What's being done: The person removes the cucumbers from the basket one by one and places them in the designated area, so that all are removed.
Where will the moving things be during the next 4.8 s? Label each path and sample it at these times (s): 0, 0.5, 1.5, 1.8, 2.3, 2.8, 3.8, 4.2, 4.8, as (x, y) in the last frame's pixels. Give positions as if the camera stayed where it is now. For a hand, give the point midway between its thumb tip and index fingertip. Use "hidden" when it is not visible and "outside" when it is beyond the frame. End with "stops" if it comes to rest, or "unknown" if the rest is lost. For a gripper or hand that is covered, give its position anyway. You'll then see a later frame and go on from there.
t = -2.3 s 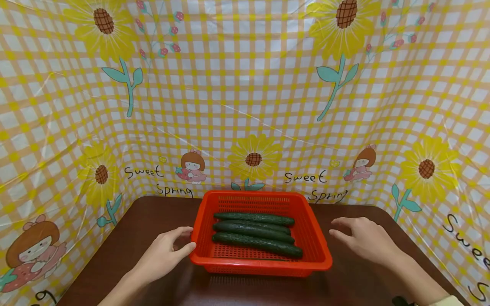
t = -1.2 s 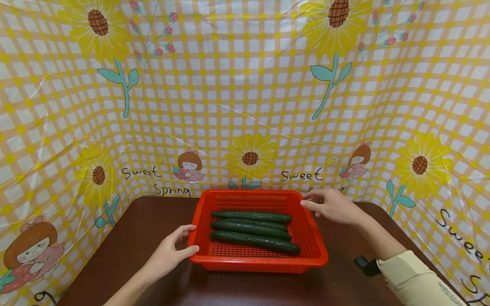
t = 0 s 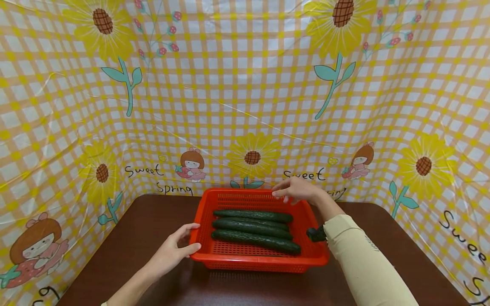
right hand: (285, 191) (281, 196) (279, 208) (280, 211) (280, 212) (281, 212) (283, 217) stops

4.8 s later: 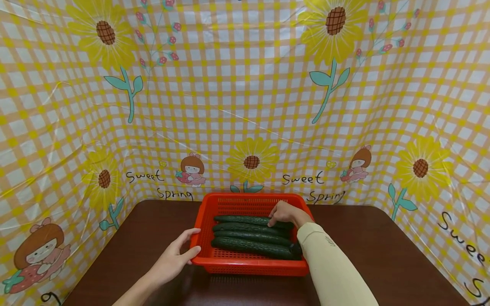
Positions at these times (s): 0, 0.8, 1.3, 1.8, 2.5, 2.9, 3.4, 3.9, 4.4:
right hand: (281, 222) (281, 224) (279, 223) (279, 223) (279, 224) (279, 225) (279, 223) (283, 218) (284, 212)

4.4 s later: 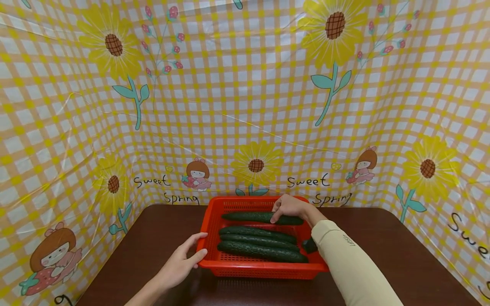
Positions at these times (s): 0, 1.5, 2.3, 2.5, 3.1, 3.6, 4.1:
dark green cucumber: (263, 218) (274, 198) (292, 194) (298, 193) (319, 194) (334, 199) (351, 210)
right hand: (289, 215) (301, 198) (313, 199) (318, 198) (335, 201) (351, 207) (365, 214)

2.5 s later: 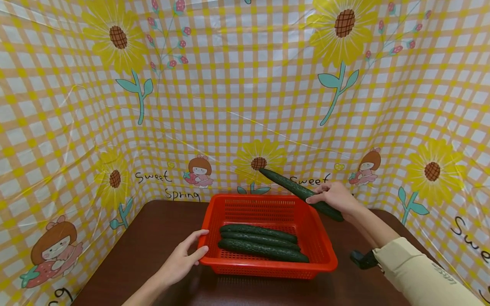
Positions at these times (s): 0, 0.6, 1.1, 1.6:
dark green cucumber: (302, 193) (322, 195) (337, 200) (354, 211)
right hand: (321, 198) (339, 202) (354, 208) (368, 216)

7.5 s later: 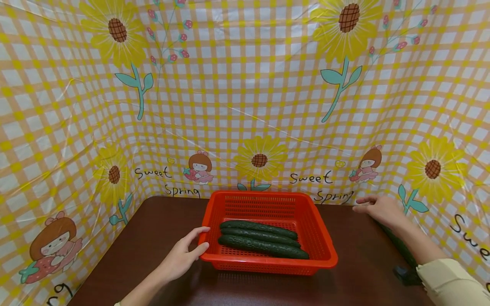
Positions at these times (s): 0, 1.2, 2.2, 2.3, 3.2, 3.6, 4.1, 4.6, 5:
right hand: (365, 204) (323, 190) (297, 190) (295, 191) (285, 202) (283, 208) (281, 215) (282, 223) (283, 226)

